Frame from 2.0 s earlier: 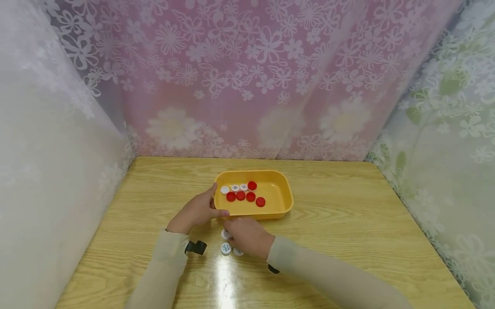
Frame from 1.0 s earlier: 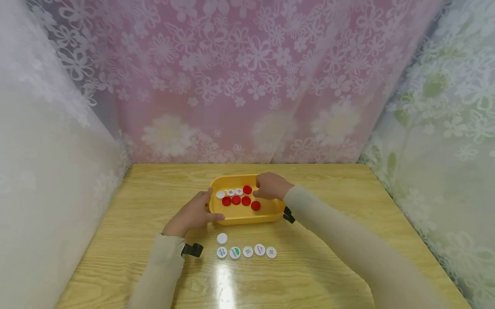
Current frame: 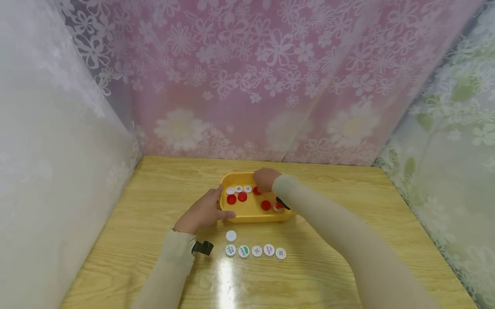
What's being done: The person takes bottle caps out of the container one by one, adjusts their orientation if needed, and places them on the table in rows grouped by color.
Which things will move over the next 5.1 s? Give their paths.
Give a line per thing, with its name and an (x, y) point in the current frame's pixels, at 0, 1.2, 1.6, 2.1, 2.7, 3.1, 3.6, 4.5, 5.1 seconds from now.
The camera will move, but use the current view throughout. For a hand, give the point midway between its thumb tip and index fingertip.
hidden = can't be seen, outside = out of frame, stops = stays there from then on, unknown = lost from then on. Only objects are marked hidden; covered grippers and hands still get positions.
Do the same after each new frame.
white printed bottle cap: hidden hidden (268, 197) (262, 199) (253, 233) (245, 237) (242, 237) stops
red bottle cap: (279, 204) (268, 198) stops
right hand: (264, 188) (280, 209) (272, 203) (261, 204) (252, 236) (250, 241) (246, 240) (251, 223) (260, 189)

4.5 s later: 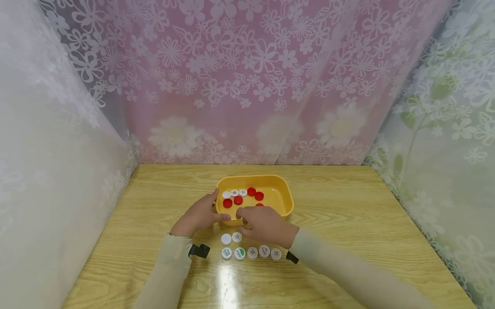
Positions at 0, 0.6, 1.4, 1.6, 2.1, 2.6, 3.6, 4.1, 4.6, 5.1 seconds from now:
white printed bottle cap: (243, 192) (243, 192) (242, 193) hidden hidden hidden (244, 187) (249, 233) stops
right hand: (245, 225) (253, 191) (247, 193) (248, 194) (248, 195) (247, 195) (250, 192) (255, 233) stops

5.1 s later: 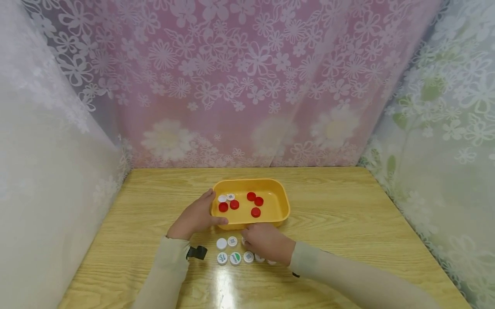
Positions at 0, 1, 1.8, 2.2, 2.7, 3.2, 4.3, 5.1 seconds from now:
white printed bottle cap: (230, 197) (230, 198) (229, 191) (250, 214) (260, 240) stops
right hand: (252, 241) (234, 195) (234, 194) (253, 214) (267, 241) (265, 241) (230, 194) (223, 200)

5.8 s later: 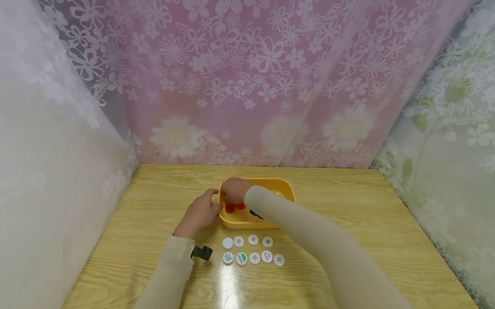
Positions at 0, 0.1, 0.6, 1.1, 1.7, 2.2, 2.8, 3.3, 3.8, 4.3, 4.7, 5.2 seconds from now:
white bottle cap with green print: hidden hidden hidden (252, 201) (282, 244) stops
right hand: (229, 200) (229, 201) (232, 198) (253, 203) (289, 250) (287, 248) (281, 210) (270, 196) (270, 198) stops

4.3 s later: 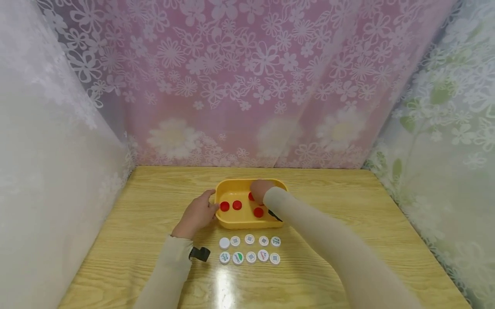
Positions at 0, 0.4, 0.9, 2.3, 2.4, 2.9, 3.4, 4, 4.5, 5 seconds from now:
red bottle cap: (261, 203) (261, 202) hidden (222, 293) (222, 290) (224, 278) (226, 273) stops
right hand: (262, 199) (262, 198) (262, 199) (228, 296) (229, 299) (238, 287) (238, 262) (256, 195) (256, 198) unknown

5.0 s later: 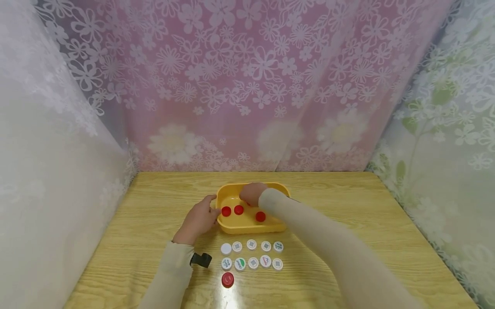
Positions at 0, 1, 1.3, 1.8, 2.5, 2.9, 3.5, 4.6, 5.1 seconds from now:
red bottle cap: hidden hidden (238, 202) (239, 234) (239, 284) stops

